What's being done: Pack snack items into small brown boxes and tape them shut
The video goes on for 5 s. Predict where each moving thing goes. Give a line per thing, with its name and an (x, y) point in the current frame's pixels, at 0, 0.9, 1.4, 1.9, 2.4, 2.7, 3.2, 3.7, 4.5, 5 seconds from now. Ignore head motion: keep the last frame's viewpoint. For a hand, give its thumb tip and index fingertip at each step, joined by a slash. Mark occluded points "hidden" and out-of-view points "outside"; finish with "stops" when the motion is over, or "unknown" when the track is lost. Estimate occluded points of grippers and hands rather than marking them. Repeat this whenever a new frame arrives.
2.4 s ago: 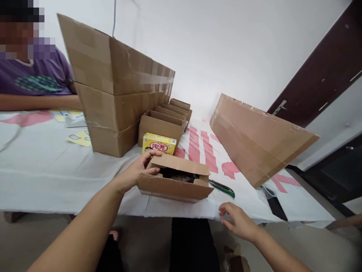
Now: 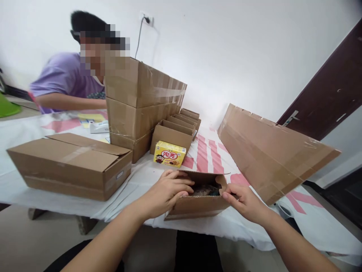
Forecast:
small brown cardboard box: (198, 198) (204, 196) (207, 199) (205, 201) (203, 203) (200, 197) (181, 180) (170, 172) (174, 152) (174, 152)
blue snack bag: hidden hidden hidden hidden (200, 202) (197, 182) (214, 138) (210, 158) (174, 148) (177, 150)
left hand: (188, 193)/(195, 194) (180, 193)/(199, 187) (189, 209)/(203, 194) (192, 211)/(204, 184) (192, 197)/(195, 184) (181, 205)/(184, 175) (166, 182)/(168, 159) (169, 171)/(168, 159) (168, 153)/(171, 154) (171, 157)/(176, 155)
right hand: (223, 193)/(228, 203) (230, 187)/(224, 186) (213, 209)/(206, 197) unknown

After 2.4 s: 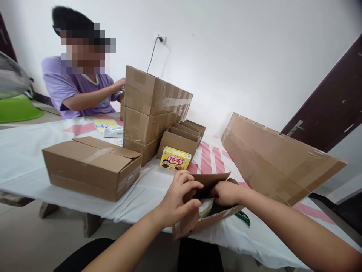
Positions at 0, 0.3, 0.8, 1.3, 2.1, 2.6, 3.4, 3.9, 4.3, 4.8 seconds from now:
small brown cardboard box: (208, 207) (206, 201) (188, 183) (178, 175) (180, 140) stops
blue snack bag: (205, 207) (203, 187) (220, 145) (215, 164) (183, 153) (185, 155) (177, 189) (175, 188) (181, 183) (178, 177)
left hand: (199, 200)/(202, 188) (189, 206)/(191, 179) (173, 185)/(176, 164) (177, 174)/(177, 163) (177, 158)/(179, 158) (179, 162)/(183, 160) (163, 190)/(155, 183) (164, 183)/(157, 175) (169, 177)/(164, 171) (164, 173)/(160, 168)
right hand: (218, 200)/(216, 203) (215, 182)/(215, 186) (238, 145)/(239, 151) (234, 158)/(235, 165) (210, 156)/(210, 150) (194, 170)/(213, 152) (188, 198)/(195, 181) (188, 199)/(193, 182) (190, 197)/(196, 181) (171, 186)/(166, 173)

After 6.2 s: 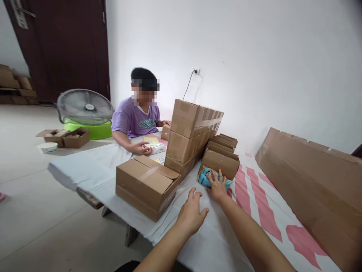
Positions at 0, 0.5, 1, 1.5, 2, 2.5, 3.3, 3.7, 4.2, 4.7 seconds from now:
small brown cardboard box: (148, 186) (148, 186) (166, 203) (228, 245) (229, 249) (230, 252) (227, 250) (229, 248) (230, 250) (232, 250)
green utility knife: hidden hidden hidden hidden (288, 267) (235, 210) (265, 227) (287, 238) (292, 268) outside
left hand: (205, 210)/(203, 197) (206, 211)/(214, 206) (204, 213)/(210, 210) (210, 210)/(214, 204) (213, 222)/(217, 207) (213, 223)/(218, 207) (213, 221)/(217, 207) (212, 219)/(218, 207) (216, 217)/(216, 201) (216, 218)/(217, 195)
right hand: (207, 187)/(207, 174) (160, 205)/(172, 173) (201, 225)/(200, 195) outside/(256, 235) outside/(283, 257) (253, 213)/(240, 205) (261, 231)/(246, 225) (288, 240)/(266, 234) outside/(281, 254) (289, 243)/(281, 233)

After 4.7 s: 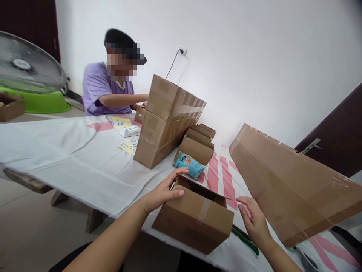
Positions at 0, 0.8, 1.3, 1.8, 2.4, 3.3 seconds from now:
small brown cardboard box: (195, 215) (190, 218) (189, 218) (193, 215) (199, 216) (201, 222)
left hand: (184, 192)/(188, 174) (187, 195)/(184, 197) (188, 194)/(185, 198) (188, 194)/(183, 198) (189, 192)/(190, 185) (189, 219)/(181, 217)
right hand: (239, 208)/(235, 202) (216, 203)/(212, 209) (215, 210)/(206, 210) (224, 239)/(219, 246) (243, 265)/(240, 265) (210, 208)/(205, 200)

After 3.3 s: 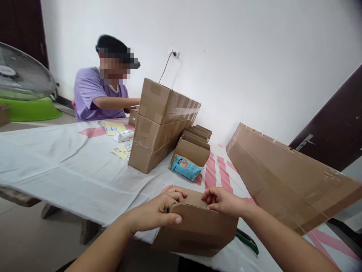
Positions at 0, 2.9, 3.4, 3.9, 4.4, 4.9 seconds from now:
small brown cardboard box: (198, 225) (201, 228) (201, 229) (204, 228) (206, 228) (204, 225)
right hand: (207, 210)/(202, 202) (207, 207)/(203, 206) (208, 205)/(209, 204) (238, 204)/(240, 205) (247, 269)/(242, 258) (235, 227)/(223, 211)

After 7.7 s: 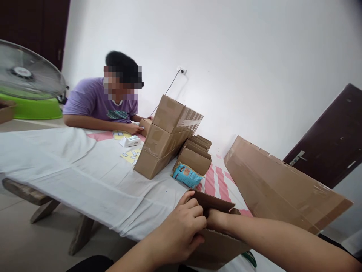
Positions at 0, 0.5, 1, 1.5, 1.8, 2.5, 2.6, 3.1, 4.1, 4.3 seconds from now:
small brown cardboard box: (216, 234) (216, 234) (217, 221) (202, 204) (188, 176) (193, 188) (213, 190) stops
purple tissue pack: hidden (206, 217) (205, 209) (205, 189) (226, 176) (225, 185) (222, 182) (213, 165) (201, 216) (189, 206)
left hand: (203, 240)/(200, 235) (205, 243)/(202, 235) (208, 236)/(205, 230) (190, 206)/(192, 212) (172, 186)/(180, 187) (176, 178)/(177, 174) (180, 185)/(187, 174) (204, 160)/(201, 156) (192, 224)/(193, 204) (180, 209)/(181, 192)

